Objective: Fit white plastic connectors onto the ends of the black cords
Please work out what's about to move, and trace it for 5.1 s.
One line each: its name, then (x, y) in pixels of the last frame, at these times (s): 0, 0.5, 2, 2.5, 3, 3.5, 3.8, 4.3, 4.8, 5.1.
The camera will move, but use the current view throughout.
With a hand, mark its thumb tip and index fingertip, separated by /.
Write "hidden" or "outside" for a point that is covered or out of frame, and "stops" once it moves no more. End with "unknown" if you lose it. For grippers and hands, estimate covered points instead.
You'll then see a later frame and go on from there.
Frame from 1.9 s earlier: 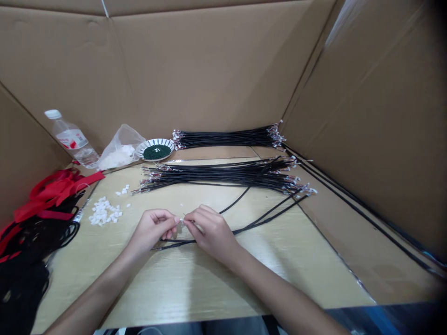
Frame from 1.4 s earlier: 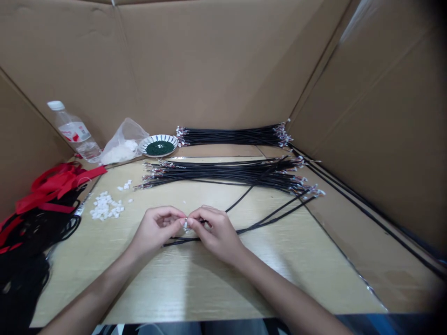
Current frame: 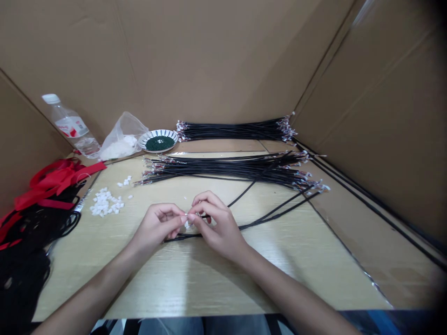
small white plastic connector: (186, 224) (187, 222) (191, 219) (192, 221) (190, 220) (189, 216) stops
left hand: (189, 216)/(186, 223) (187, 216)/(186, 221) (195, 221)/(193, 226) (195, 222)/(191, 229) (193, 217)/(187, 235) (191, 216)/(185, 235) (192, 215)/(186, 237) (193, 216)/(189, 234) (191, 217)/(198, 223) (190, 217)/(199, 219)
right hand: (191, 214)/(188, 219) (192, 214)/(188, 218) (197, 209)/(197, 219) (199, 210)/(200, 220) (199, 212)/(198, 221) (200, 211)/(200, 220) (200, 211)/(200, 221) (199, 211)/(200, 222) (197, 213)/(199, 224) (195, 213)/(198, 225)

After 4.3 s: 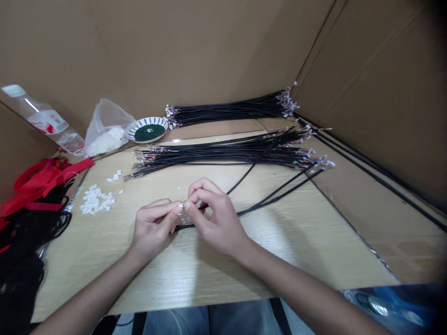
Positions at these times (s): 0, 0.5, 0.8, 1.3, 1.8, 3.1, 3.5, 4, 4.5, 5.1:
left hand: (183, 207)/(181, 227) (181, 208)/(190, 214) (180, 209)/(191, 210) (180, 212)/(188, 217) (179, 207)/(180, 224) (180, 206)/(184, 210) (181, 209)/(185, 208) (182, 212)/(180, 209) (185, 211)/(183, 212) (184, 214)/(186, 217)
right hand: (188, 203)/(189, 214) (186, 204)/(188, 216) (183, 204)/(188, 217) (181, 208)/(186, 220) (187, 204)/(185, 215) (185, 207)/(180, 209) (186, 206)/(182, 212) (185, 207)/(181, 214) (186, 206)/(180, 211) (188, 204)/(182, 210)

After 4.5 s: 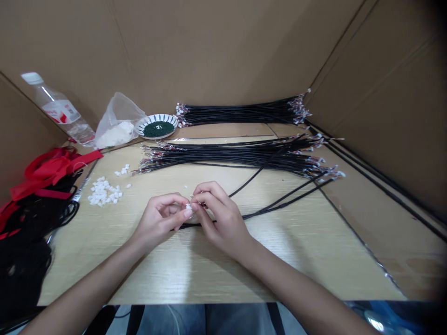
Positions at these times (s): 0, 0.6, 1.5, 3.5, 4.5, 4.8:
black cord with wired ends: (256, 175) (256, 174) (246, 166) (245, 176) (255, 170) (255, 171)
left hand: (195, 210)/(192, 210) (194, 212)/(195, 215) (186, 202)/(183, 207) (184, 208)/(183, 210) (183, 212)/(186, 215) (184, 215)/(185, 218)

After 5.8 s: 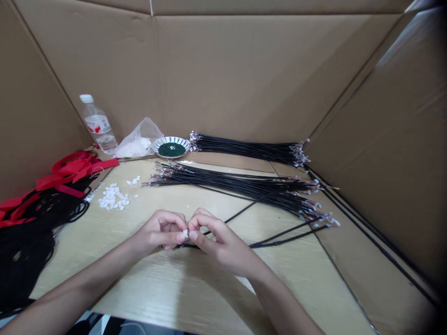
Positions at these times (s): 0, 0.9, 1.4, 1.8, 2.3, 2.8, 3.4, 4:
left hand: (184, 237)/(186, 237) (188, 240)/(190, 241) (192, 243)/(192, 246) (191, 235)/(191, 240) (188, 228)/(188, 232) (189, 231)/(188, 235) (189, 234)/(188, 239) (190, 235)/(188, 240)
right hand: (184, 231)/(191, 240) (190, 238)/(193, 244) (192, 242)/(193, 248) (191, 233)/(191, 240) (188, 226)/(190, 232) (191, 230)/(190, 236) (182, 237)/(190, 237) (182, 235)/(191, 238)

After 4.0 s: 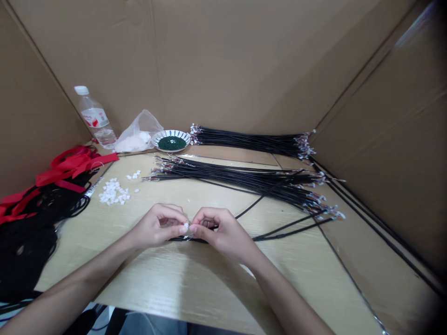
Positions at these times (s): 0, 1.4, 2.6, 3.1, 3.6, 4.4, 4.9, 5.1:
small white plastic connector: (186, 226) (186, 217) (179, 221) (178, 228) (178, 229) stops
left hand: (191, 229)/(189, 234) (188, 220)/(188, 217) (185, 215)/(177, 228) (183, 219)/(172, 234) (182, 220)/(172, 236) (184, 222)/(175, 237) stops
right hand: (183, 229)/(192, 232) (192, 215)/(194, 213) (188, 221)/(193, 234) (192, 230)/(187, 237) (191, 231)/(186, 238) (190, 233)/(184, 240) stops

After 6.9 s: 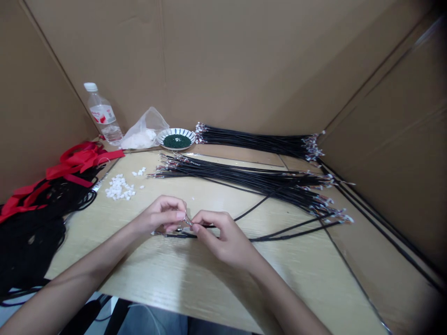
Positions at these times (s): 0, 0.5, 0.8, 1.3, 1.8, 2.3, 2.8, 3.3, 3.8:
left hand: (185, 214)/(181, 222) (185, 217)/(184, 219) (187, 214)/(183, 220) (187, 214)/(185, 221) (187, 221)/(185, 227) (189, 224)/(182, 230) (188, 215)/(183, 225) (189, 212)/(186, 223) (192, 217)/(189, 229)
right hand: (193, 226)/(194, 236) (196, 224)/(193, 233) (195, 225)/(194, 236) (198, 224)/(194, 232) (199, 223)/(191, 212) (192, 226)/(187, 229) (191, 224)/(192, 232) (194, 224)/(196, 231) (195, 229)/(195, 235)

